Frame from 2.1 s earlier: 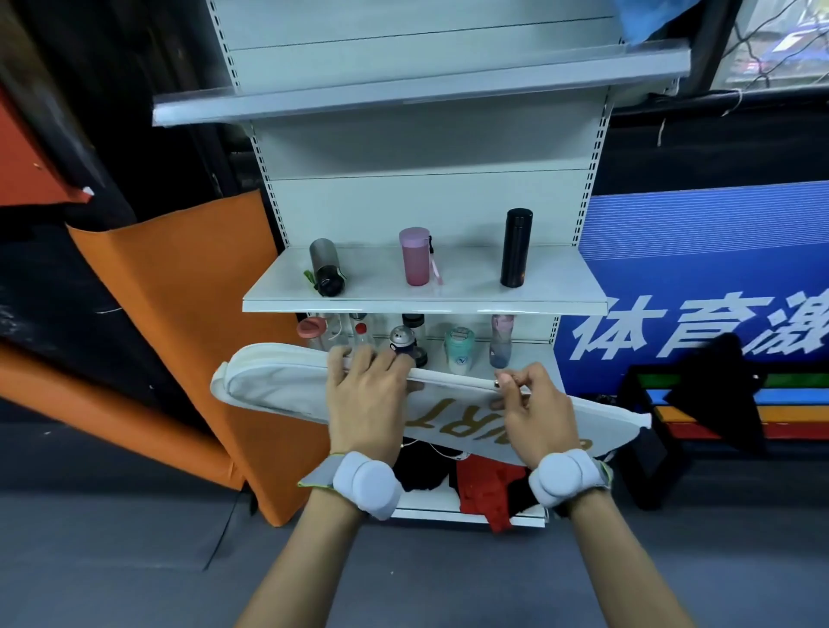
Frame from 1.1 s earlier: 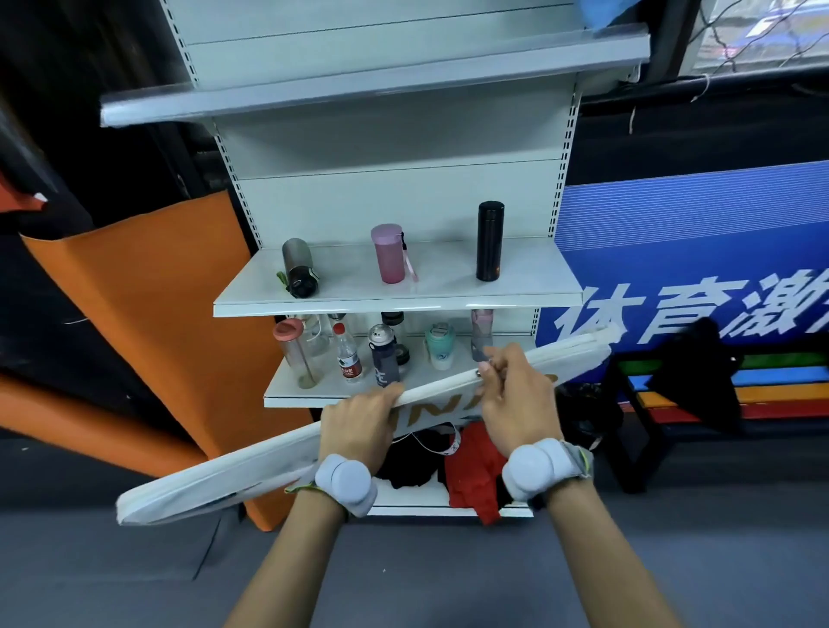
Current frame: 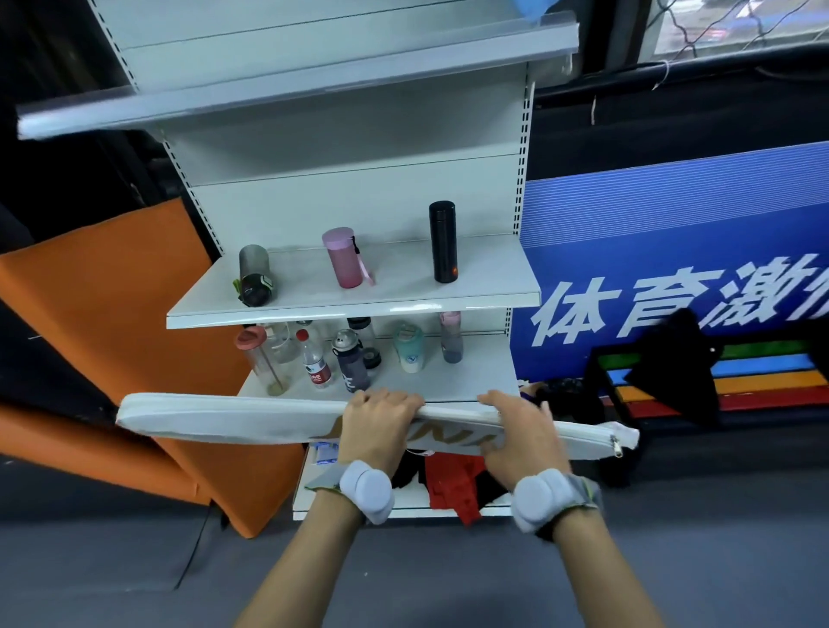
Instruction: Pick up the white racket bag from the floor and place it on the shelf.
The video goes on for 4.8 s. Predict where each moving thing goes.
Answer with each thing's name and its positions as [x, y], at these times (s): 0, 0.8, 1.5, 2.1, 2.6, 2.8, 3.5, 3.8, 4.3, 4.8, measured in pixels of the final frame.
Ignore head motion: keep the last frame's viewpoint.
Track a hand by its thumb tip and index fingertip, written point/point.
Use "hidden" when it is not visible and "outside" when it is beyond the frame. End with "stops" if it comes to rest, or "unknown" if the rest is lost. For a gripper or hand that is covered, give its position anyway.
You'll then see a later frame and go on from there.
white racket bag with gold lettering: [389, 425] [481, 407] [511, 346] [556, 310] [546, 262] [531, 242] [409, 206] [397, 224] [401, 242] [390, 249]
tall black thermos: [443, 242] [443, 242] [446, 239] [463, 188] [417, 138] [369, 148] [274, 208] [278, 222] [295, 239] [308, 247]
left hand: [401, 431]/[414, 419] [476, 385]/[472, 377] [450, 231]/[443, 197] [458, 196]/[464, 149] [410, 153]/[407, 103] [362, 167]/[358, 113] [277, 214]/[264, 180] [281, 227]/[267, 197] [302, 241]/[286, 217] [317, 253]/[302, 226]
right hand: [489, 445]/[477, 399] [513, 396]/[496, 381] [536, 336]/[518, 326] [568, 293]/[548, 276] [539, 237]/[530, 218] [516, 221]/[507, 201] [393, 206]/[376, 189] [377, 222]/[360, 216] [365, 258]/[360, 250] [384, 262]/[375, 253]

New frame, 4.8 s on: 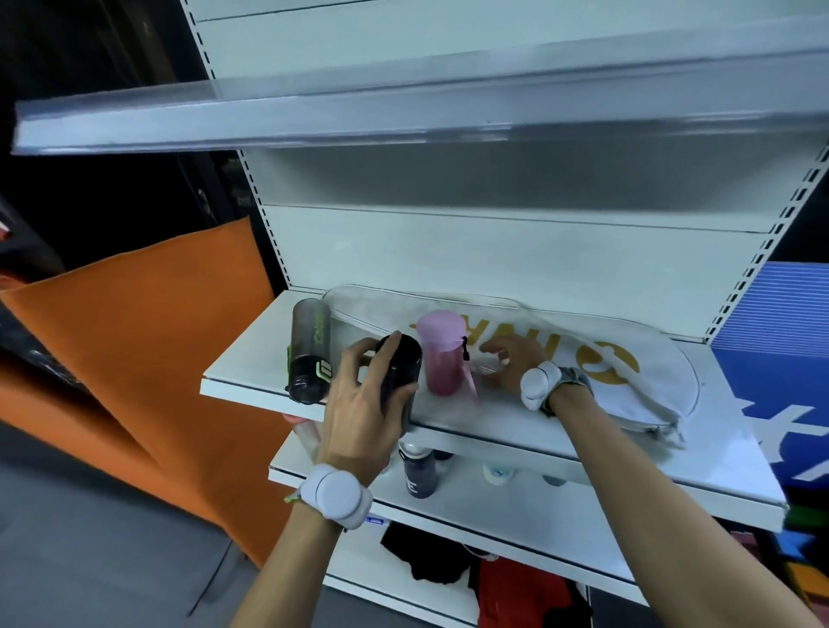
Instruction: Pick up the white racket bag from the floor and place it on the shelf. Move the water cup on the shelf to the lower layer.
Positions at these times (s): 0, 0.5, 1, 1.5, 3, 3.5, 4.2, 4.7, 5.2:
tall black thermos: [399, 375] [497, 441] [584, 550] [600, 529] [613, 522] stops
pink cup with strap: [442, 352] [442, 352] [442, 352] [442, 352] [442, 352] [437, 348] [458, 403] [516, 528] [546, 516]
gray bottle with black lid: [310, 350] [310, 350] [310, 350] [310, 350] [310, 350] [310, 342] [327, 387] [444, 499] [476, 497]
left hand: [410, 382]/[395, 335] [519, 448]/[498, 390] [526, 457]/[525, 433] [527, 456]/[528, 439] [353, 385]/[305, 364] [324, 388]/[298, 358] [335, 363]/[291, 334] [465, 494]/[436, 446] [498, 509]/[468, 472]
right hand: [500, 371]/[488, 349] [492, 486]/[500, 427] [576, 579]/[598, 545] [601, 542]/[622, 538] [441, 388]/[488, 379] [410, 346]/[453, 317] [427, 422]/[465, 369] [496, 543]/[517, 492] [529, 526]/[560, 497]

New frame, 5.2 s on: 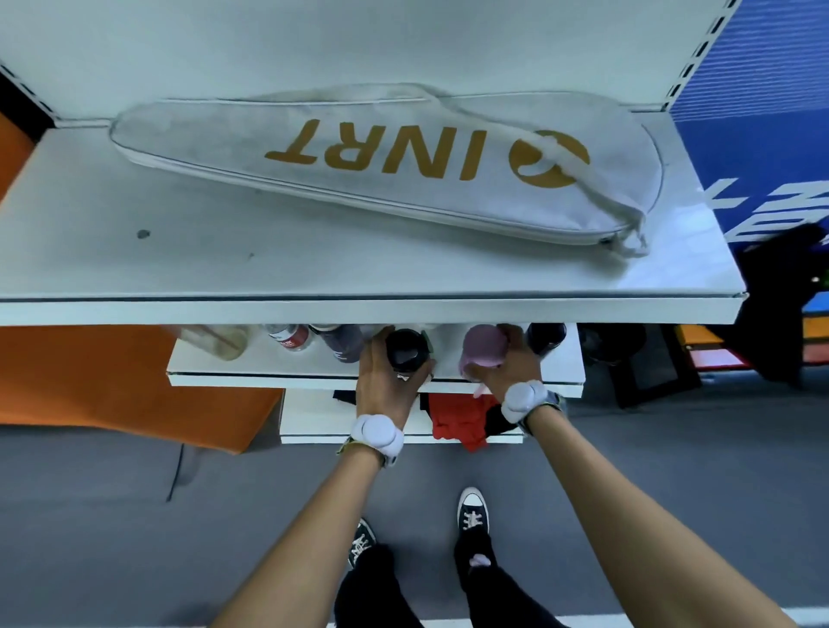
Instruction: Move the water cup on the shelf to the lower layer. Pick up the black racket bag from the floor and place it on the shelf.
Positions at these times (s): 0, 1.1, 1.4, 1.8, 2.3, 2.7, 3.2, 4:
gray bottle with black lid: [408, 352] [417, 336] stops
left hand: [431, 364]/[392, 333] [410, 369]/[377, 347] [345, 491]/[344, 486] outside outside outside outside outside
right hand: [467, 369]/[497, 331] [477, 382]/[500, 368] [413, 453]/[422, 448] outside outside outside outside outside

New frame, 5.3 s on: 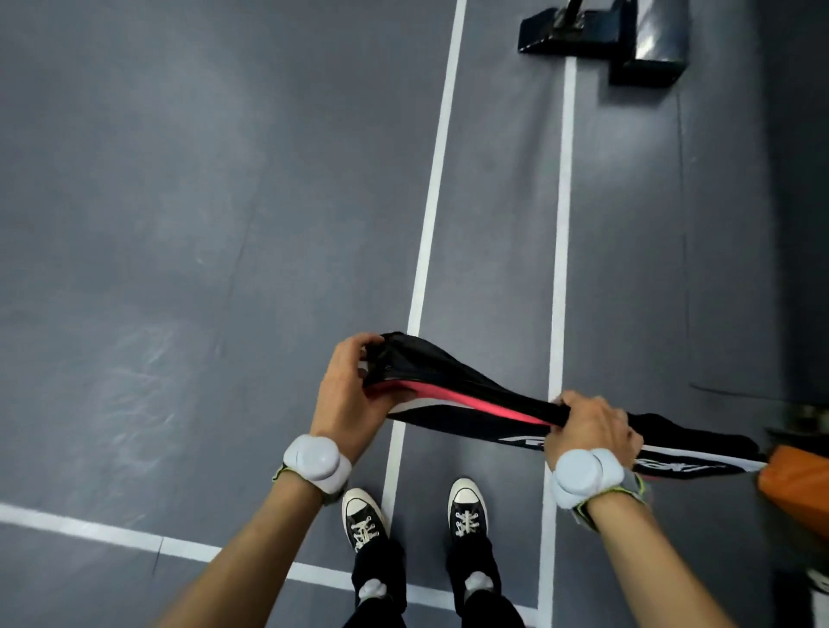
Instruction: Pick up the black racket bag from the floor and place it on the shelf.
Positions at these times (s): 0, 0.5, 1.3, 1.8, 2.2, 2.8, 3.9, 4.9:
black and pink Kawasaki racket bag: [551, 421] outside hidden hidden hidden hidden hidden hidden
right hand: [562, 430]/[553, 405] outside unknown

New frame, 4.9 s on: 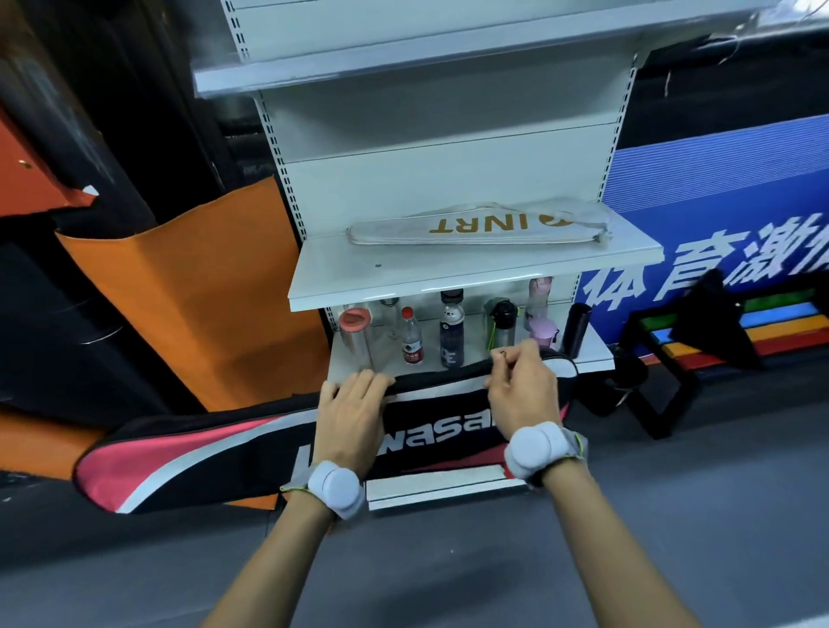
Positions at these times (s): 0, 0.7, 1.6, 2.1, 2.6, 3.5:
black and pink Kawasaki racket bag: [343, 440] [387, 408] [422, 345] [418, 243] [463, 196] [474, 216]
left hand: [373, 394]/[383, 387] [394, 370]/[407, 356] [425, 316]/[437, 297] [430, 200]/[421, 193] [426, 218]/[404, 194] [448, 231]/[434, 218]
right hand: [501, 352]/[504, 359] [613, 349]/[617, 358] [558, 303]/[585, 268] [495, 190]/[506, 189] [506, 137]/[519, 138] [497, 193]/[500, 191]

